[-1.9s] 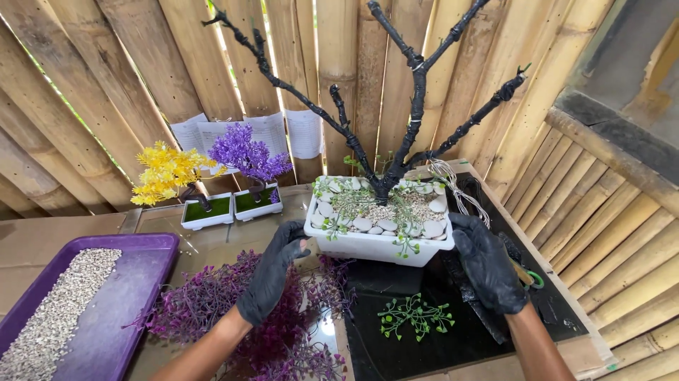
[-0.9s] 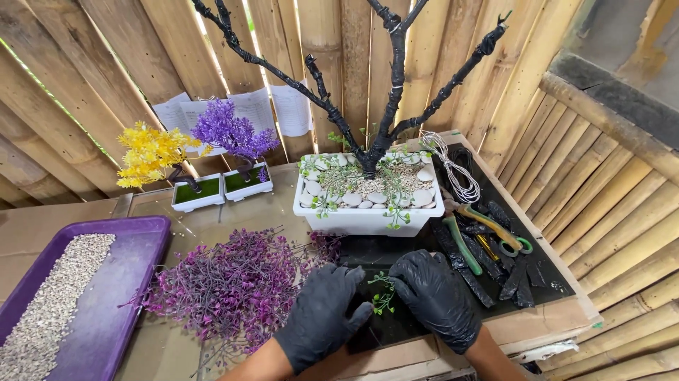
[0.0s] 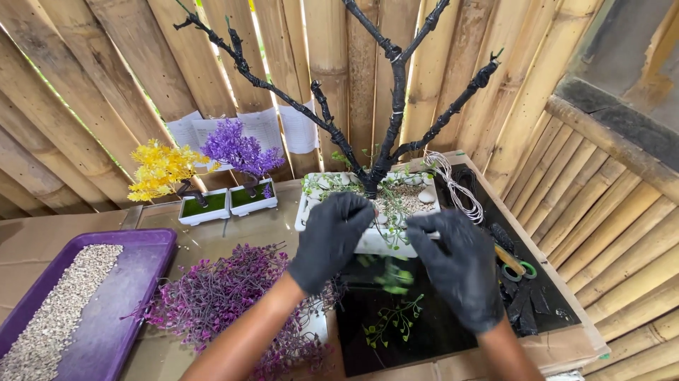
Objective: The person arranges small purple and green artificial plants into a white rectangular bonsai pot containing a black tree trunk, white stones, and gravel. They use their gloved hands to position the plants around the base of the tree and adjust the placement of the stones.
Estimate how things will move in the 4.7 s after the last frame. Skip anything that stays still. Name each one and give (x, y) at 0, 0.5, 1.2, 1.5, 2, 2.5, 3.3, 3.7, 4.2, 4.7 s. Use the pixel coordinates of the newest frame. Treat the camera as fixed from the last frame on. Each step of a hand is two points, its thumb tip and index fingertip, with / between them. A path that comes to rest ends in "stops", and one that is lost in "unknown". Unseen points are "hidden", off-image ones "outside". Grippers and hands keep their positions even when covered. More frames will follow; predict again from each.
green artificial leafy sprig: (393, 273) (388, 232) (389, 230) (389, 229) (390, 229) (393, 226) stops
left hand: (375, 212)/(368, 226) (365, 184)/(364, 186) (367, 184)/(367, 190) (368, 182)/(367, 189) (370, 179)/(370, 188) (373, 180)/(367, 183) (374, 176)/(374, 171) (377, 172)/(371, 168) (375, 175)/(375, 169) (372, 200)/(384, 180)
right hand: (407, 229)/(411, 228) (391, 186)/(395, 185) (397, 188)/(399, 188) (396, 190)/(398, 190) (396, 190)/(397, 190) (398, 191)/(399, 190) (383, 173)/(387, 168) (382, 175)/(386, 171) (382, 175)/(385, 171) (416, 187)/(417, 178)

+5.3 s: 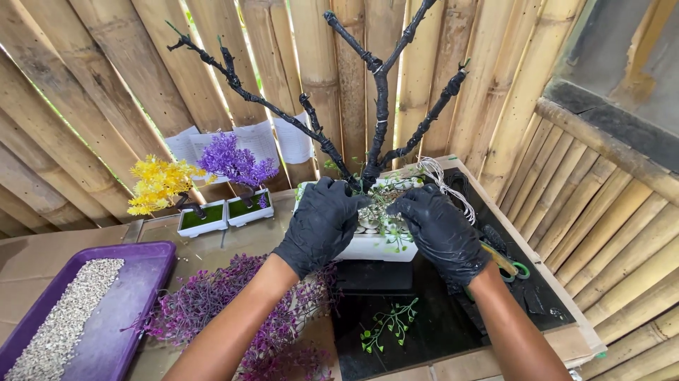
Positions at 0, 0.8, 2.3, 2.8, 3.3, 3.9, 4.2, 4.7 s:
green artificial leafy sprig: (390, 224) (380, 231) (333, 241) stops
green artificial leafy sprig: (388, 326) (388, 326) (388, 326) (438, 328) (437, 267) (421, 304) (381, 336) (458, 316)
left hand: (352, 215)/(363, 205) (366, 186)/(359, 183) (328, 225)/(325, 211) (342, 308)/(341, 285) (325, 280)/(301, 247) (307, 242)/(303, 219) (314, 228)/(317, 209) (313, 299)/(316, 303)
right hand: (400, 211)/(389, 213) (367, 183)/(369, 177) (410, 303)/(400, 294) (429, 291)/(420, 291) (440, 248)/(430, 243) (418, 276)/(403, 267) (375, 303)/(372, 277) (449, 286)/(446, 277)

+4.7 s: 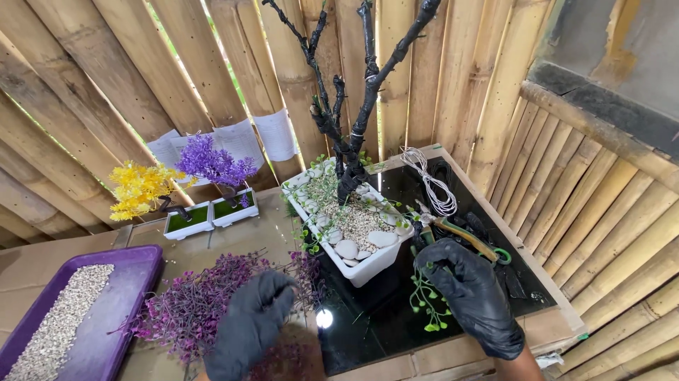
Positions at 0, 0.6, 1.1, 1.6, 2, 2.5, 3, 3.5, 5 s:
green artificial leafy sprig: (428, 300) (373, 344) (375, 326) (354, 304) (332, 290) (368, 214) hidden hidden hidden
left hand: (292, 290)/(296, 294) (365, 315)/(366, 312) (355, 289)/(351, 292) (348, 281)/(344, 281) (330, 274)/(332, 278) (291, 200)/(296, 193) (322, 170)/(320, 150) (331, 174)/(333, 157) (332, 176)/(338, 161)
right hand: (421, 271)/(417, 262) (371, 316)/(366, 315) (359, 314)/(363, 285) (353, 302)/(355, 281) (345, 289)/(341, 279) (367, 224)/(372, 225) (356, 212)/(362, 208) (353, 206)/(359, 203) (356, 207)/(363, 207)

